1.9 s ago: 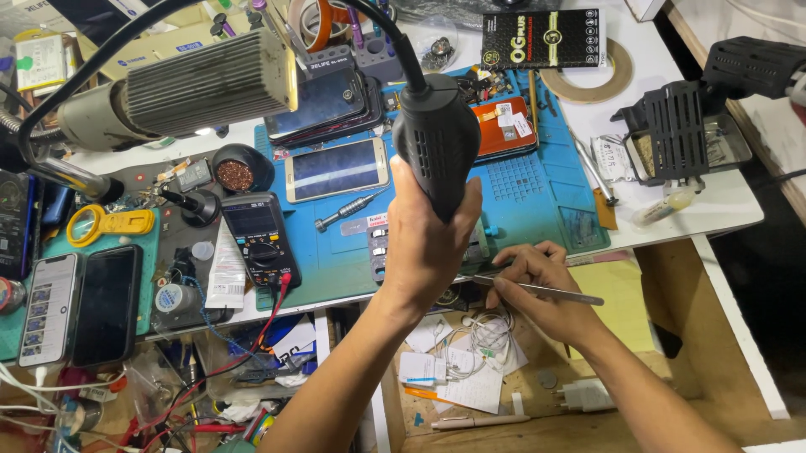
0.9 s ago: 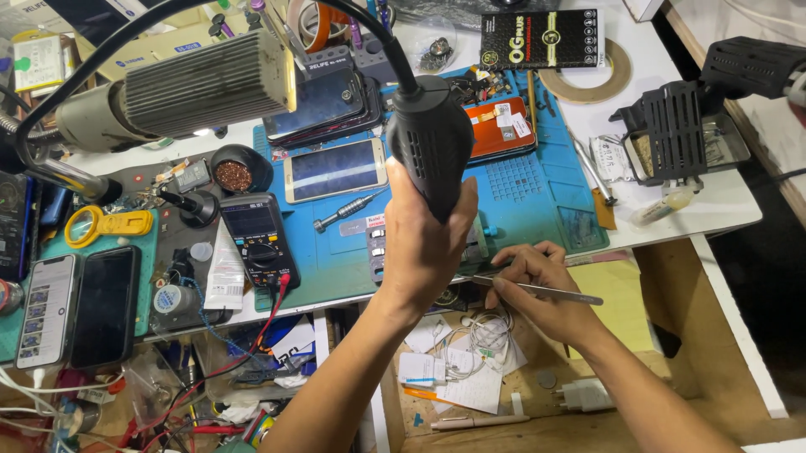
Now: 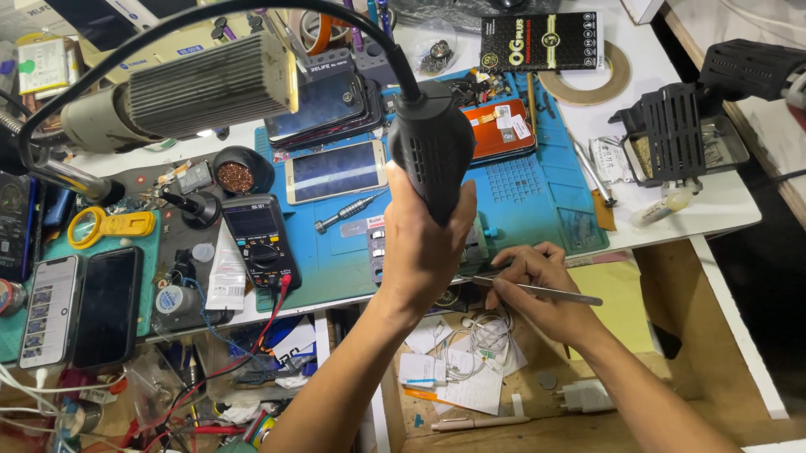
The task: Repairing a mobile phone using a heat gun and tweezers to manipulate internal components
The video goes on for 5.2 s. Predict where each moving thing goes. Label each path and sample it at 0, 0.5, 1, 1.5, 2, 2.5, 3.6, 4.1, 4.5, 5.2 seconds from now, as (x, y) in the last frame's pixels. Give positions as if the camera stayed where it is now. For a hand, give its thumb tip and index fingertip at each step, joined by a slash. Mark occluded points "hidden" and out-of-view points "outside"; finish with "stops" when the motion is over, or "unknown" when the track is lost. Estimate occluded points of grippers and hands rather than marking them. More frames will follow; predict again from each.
black heat gun: (431, 146) (425, 148) (428, 144) (426, 145) (426, 149) (426, 148) (431, 146) (428, 143) (430, 129) (431, 129)
left hand: (462, 193)/(429, 175) (457, 194)/(423, 172) (460, 190)/(428, 175) (457, 188)/(425, 178) (462, 193)/(429, 181) (462, 190)/(429, 177) (462, 191)/(431, 174) (462, 189)/(430, 177) (459, 179)/(431, 167) (460, 177)/(428, 158)

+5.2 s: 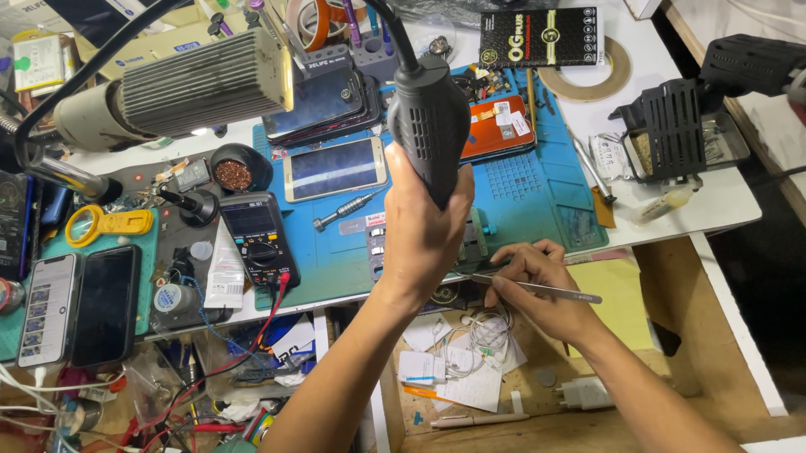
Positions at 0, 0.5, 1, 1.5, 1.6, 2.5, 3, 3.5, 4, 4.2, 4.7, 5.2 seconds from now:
black heat gun: (429, 126) (431, 125) (430, 124) (431, 124) (431, 124) (433, 132) (427, 134) (419, 136) stops
curved metal tweezers: (526, 286) (527, 286) (527, 286) (528, 286) (527, 286) (544, 282) (587, 251) (558, 262) (562, 250) (574, 224) (543, 239) (529, 261)
right hand: (492, 285)/(496, 287) (492, 284)/(497, 287) (491, 287)/(497, 288) (490, 286)/(497, 289) (491, 285)/(499, 290) (506, 286)/(513, 282) (572, 257)/(554, 241) (527, 351)/(532, 236) (569, 280)/(540, 243) (578, 237)/(564, 208) (559, 235)/(532, 246) (529, 263)/(518, 256)

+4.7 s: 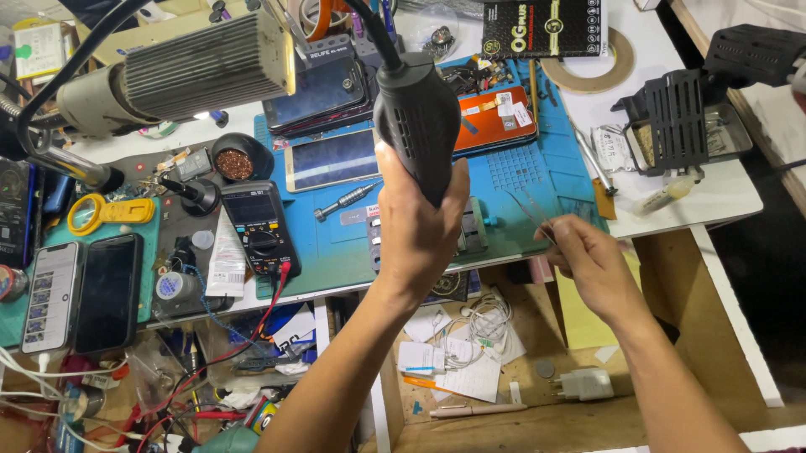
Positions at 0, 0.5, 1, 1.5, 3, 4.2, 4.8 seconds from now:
curved metal tweezers: (544, 230) (530, 252) (516, 262) stops
right hand: (561, 226)/(533, 237) (531, 254)/(519, 247) (515, 265)/(507, 259) (514, 266)/(505, 260) (512, 263)/(500, 254) (515, 262)/(505, 256) (515, 259)/(507, 254)

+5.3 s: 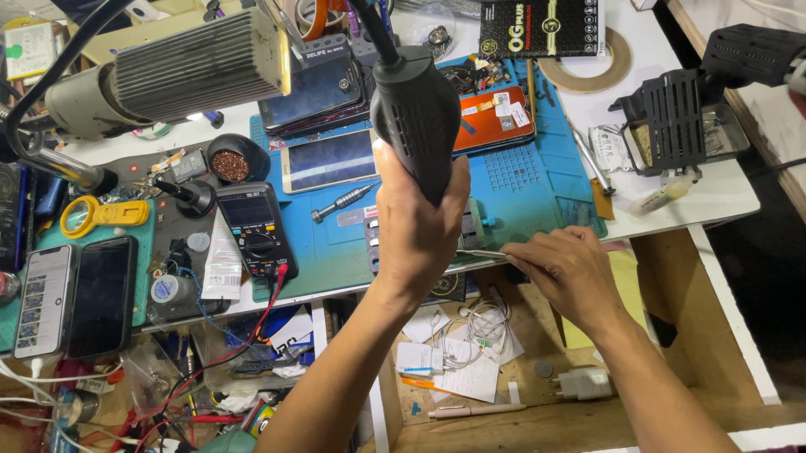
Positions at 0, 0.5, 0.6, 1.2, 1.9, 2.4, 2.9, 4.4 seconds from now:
curved metal tweezers: (509, 257) (507, 257) (508, 258) (534, 235) (520, 251) (523, 247) (542, 226) (505, 271)
left hand: (455, 168)/(417, 142) (452, 167)/(414, 139) (453, 167)/(414, 141) (452, 173)/(421, 158) stops
right hand: (513, 257)/(503, 252) (512, 257)/(502, 252) (512, 256)/(503, 252) (535, 241)/(521, 230) (519, 253)/(510, 246) (525, 248)/(518, 242) (551, 231)/(537, 234) (510, 274)/(508, 272)

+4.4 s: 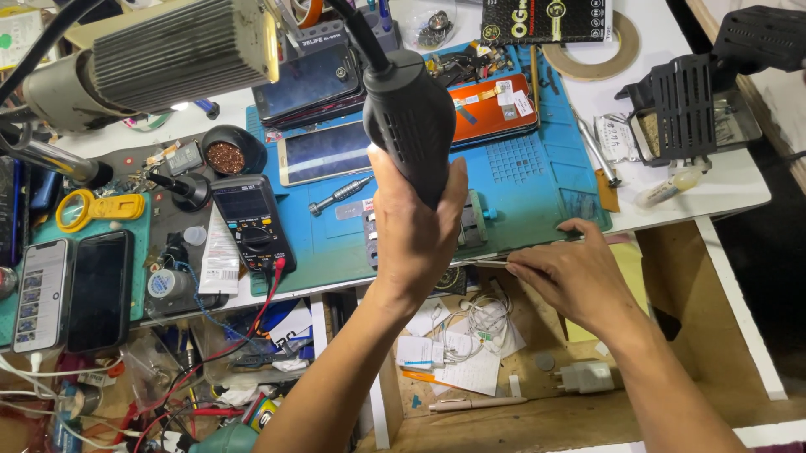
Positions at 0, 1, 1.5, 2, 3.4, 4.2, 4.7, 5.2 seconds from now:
curved metal tweezers: (506, 264) (503, 262) (504, 261) (503, 261) (504, 261) (504, 261) (506, 262) (552, 230)
right hand: (511, 267)/(509, 265) (509, 263)/(504, 265) (508, 264)/(504, 265) (508, 263)/(506, 266) (508, 263)/(504, 263) (507, 263)/(505, 264) (510, 265)/(506, 265) (563, 235)/(543, 238)

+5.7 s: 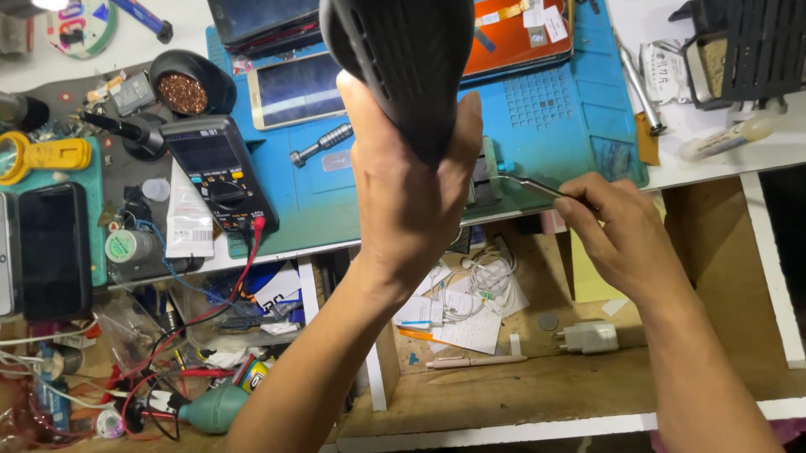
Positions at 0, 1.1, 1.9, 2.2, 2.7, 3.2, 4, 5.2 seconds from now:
black heat gun: (401, 53) (418, 75) (419, 73) (420, 72) (417, 72) (415, 71) (415, 68) (412, 63)
curved metal tweezers: (552, 193) (530, 215) stops
left hand: (468, 104)/(404, 101) (480, 102)/(408, 89) (482, 101)/(411, 92) (483, 99)/(411, 87) (479, 101)/(410, 91) (479, 99)/(406, 92) (479, 101)/(406, 95) (479, 97)/(412, 99)
right hand: (565, 203)/(562, 211) (532, 220)/(535, 212) (533, 216)/(537, 212) (530, 215)/(537, 213) (529, 214)/(533, 211) stops

